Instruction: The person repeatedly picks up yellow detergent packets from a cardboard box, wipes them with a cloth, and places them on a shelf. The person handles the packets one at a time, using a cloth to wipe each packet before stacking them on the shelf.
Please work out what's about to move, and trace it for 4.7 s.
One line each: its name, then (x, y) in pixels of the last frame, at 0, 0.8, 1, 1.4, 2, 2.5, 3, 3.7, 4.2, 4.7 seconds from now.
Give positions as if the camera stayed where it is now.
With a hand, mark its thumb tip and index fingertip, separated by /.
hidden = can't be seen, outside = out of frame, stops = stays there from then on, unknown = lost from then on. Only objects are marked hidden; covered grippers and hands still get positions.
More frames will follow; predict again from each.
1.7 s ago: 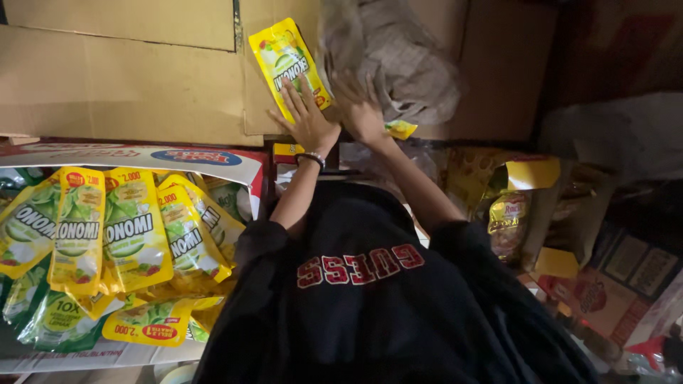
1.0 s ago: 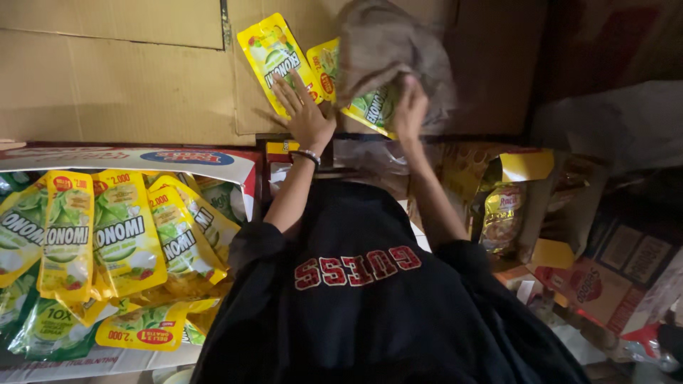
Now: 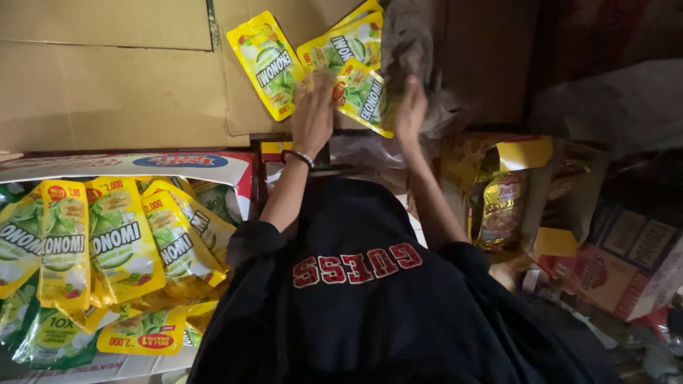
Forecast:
grey-brown wiping cloth: (414, 64) (385, 58) (402, 58) (388, 54) (403, 55) (420, 56) (440, 59) stops
yellow Ekonomi detergent packet: (269, 64) (269, 64) (269, 64) (269, 64) (269, 64) (269, 64) (275, 63) (353, 73) stops
yellow Ekonomi detergent packet: (364, 98) (364, 98) (364, 98) (364, 98) (364, 98) (364, 98) (364, 98) (379, 96) (386, 90) (375, 99)
yellow Ekonomi detergent packet: (339, 49) (339, 49) (339, 49) (339, 49) (339, 49) (339, 49) (339, 49) (339, 49) (339, 49) (366, 51)
yellow Ekonomi detergent packet: (361, 13) (361, 13) (361, 13) (361, 13) (361, 13) (361, 13) (361, 13) (361, 13) (361, 13) (370, 24)
left hand: (331, 103)/(323, 71) (328, 114)/(326, 84) (339, 114)/(322, 87) (329, 117)/(309, 70) (344, 100)/(320, 61) (342, 114)/(327, 59) (281, 76)/(236, 67) (348, 61)/(347, 48) (334, 81)/(305, 49) (336, 82)/(328, 68)
right hand: (406, 83)/(401, 77) (315, 95)/(311, 71) (339, 59)/(336, 31) (331, 105)/(325, 85) (361, 65)/(356, 54) (375, 44)/(377, 24) (389, 100)/(407, 79) (388, 73)/(394, 45) (411, 67)/(421, 54) (399, 59)/(383, 64)

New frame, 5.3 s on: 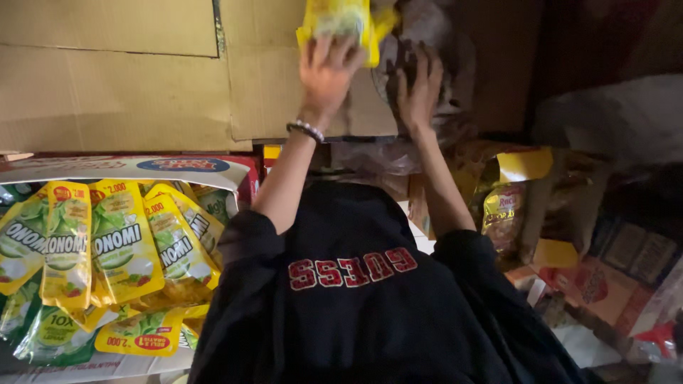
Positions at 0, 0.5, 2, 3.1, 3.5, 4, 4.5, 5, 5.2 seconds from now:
grey-brown wiping cloth: (435, 59) (445, 49) (420, 78) (375, 59) (385, 55) (375, 51) (400, 42) (392, 55) (390, 55)
yellow Ekonomi detergent packet: (339, 30) (315, 49) (313, 45) hidden hidden hidden hidden hidden hidden
yellow Ekonomi detergent packet: (355, 73) (339, 46) (341, 43) hidden hidden hidden hidden hidden hidden
yellow Ekonomi detergent packet: (344, 23) (347, 77) (310, 90) stops
left hand: (354, 62)/(358, 52) (343, 135)/(333, 107) (319, 110)/(293, 76) (322, 104)/(294, 71) (330, 106)/(291, 75) (307, 102)/(287, 68) (336, 116)/(291, 75) (311, 106)/(290, 72) (318, 110)/(291, 72)
right hand: (400, 73)/(415, 49) (462, 37)/(471, 27) (424, 115)/(426, 106) (304, 82)/(294, 65) (305, 59)/(297, 30) (304, 91)/(294, 66) (339, 15)/outside (316, 63)/(316, 34) (314, 75)/(310, 53)

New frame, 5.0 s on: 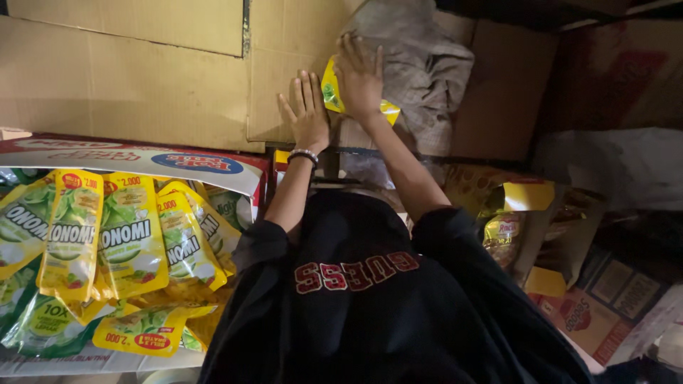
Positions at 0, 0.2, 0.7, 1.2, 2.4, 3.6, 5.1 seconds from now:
grey-brown wiping cloth: (414, 73) (413, 72) (421, 69) (419, 73) (409, 60) (410, 68) (455, 75)
left hand: (326, 112)/(310, 77) (332, 116)/(311, 77) (327, 118)/(308, 75) (333, 121)/(311, 75) (328, 118)/(307, 74) (333, 122)/(311, 73) (344, 84)/(335, 72)
right hand: (336, 71)/(340, 43) (334, 83)/(333, 61) (402, 57)/(398, 57) (360, 72)/(357, 59) (353, 62)/(358, 35) (350, 79)/(357, 53) (443, 47)/(455, 32)

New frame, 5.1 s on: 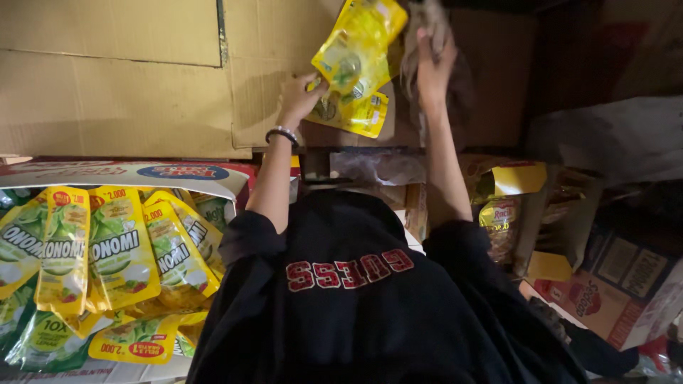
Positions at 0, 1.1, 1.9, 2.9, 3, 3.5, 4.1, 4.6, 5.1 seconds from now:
grey-brown wiping cloth: (435, 64) (393, 93) (418, 74) (403, 73) (396, 79) (396, 83) (398, 81) (393, 79) (401, 90)
yellow Ekonomi detergent packet: (350, 59) (343, 39) (319, 39) (286, 37) stops
left hand: (328, 83)/(319, 72) (305, 84)/(311, 73) (346, 114)/(349, 80) (331, 122)/(327, 74) (326, 127)/(325, 77) (326, 124)/(322, 83) (325, 130)/(325, 82) (323, 131)/(323, 77) (338, 132)/(325, 73)
right hand: (421, 38)/(432, 21) (328, 139)/(327, 121) (365, 106)/(365, 88) (348, 99)/(355, 83) (334, 123)/(337, 102) (332, 123)/(330, 106) (338, 122)/(337, 104) (334, 115)/(332, 93) (355, 144)/(356, 132)

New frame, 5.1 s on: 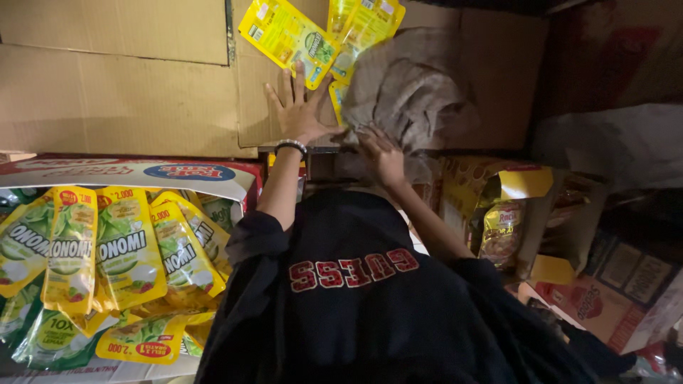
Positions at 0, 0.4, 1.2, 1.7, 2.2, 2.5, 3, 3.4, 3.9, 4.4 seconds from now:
grey-brown wiping cloth: (406, 91) (420, 85) (415, 83) (425, 83) (400, 64) (426, 66) (421, 56) (415, 65) (434, 73) (435, 73)
left hand: (341, 134)/(329, 74) (334, 126)/(333, 76) (353, 127)/(337, 84) (355, 125)/(355, 80) (347, 125)/(348, 86) (354, 127)/(355, 84) (355, 126)/(355, 83) (341, 129)/(346, 91) (356, 128)/(357, 82) (357, 129)/(358, 81)
right hand: (359, 145)/(360, 133) (366, 119)/(372, 103) (370, 112)/(377, 91) (372, 108)/(383, 83) (354, 91)/(356, 64) (373, 49)/(387, 22) (365, 13)/outside (362, 93)/(357, 70) (379, 98)/(386, 75) (389, 103)/(402, 80)

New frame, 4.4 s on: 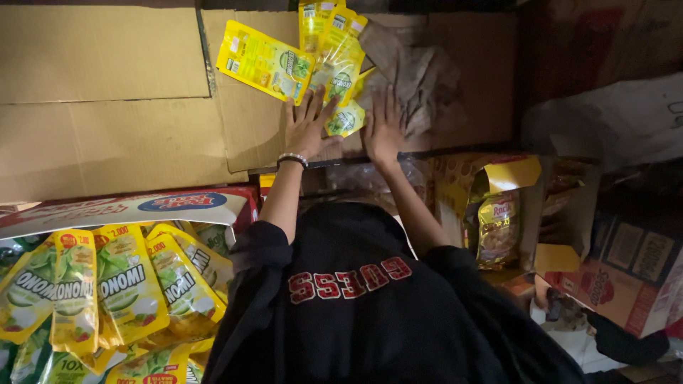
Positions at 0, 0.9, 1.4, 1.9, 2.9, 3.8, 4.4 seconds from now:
grey-brown wiping cloth: (411, 80) (402, 78) (402, 78) (402, 78) (416, 79) (396, 55) (378, 50)
left hand: (342, 142)/(337, 96) (346, 138)/(333, 94) (347, 137)/(333, 88) (350, 136)/(334, 88) (347, 139)/(335, 92) (343, 127)/(334, 97) (349, 129)/(331, 104)
right hand: (368, 113)/(377, 90) outside outside outside (374, 83)/(378, 63) (343, 51)/(343, 17) (322, 60)/(306, 32)

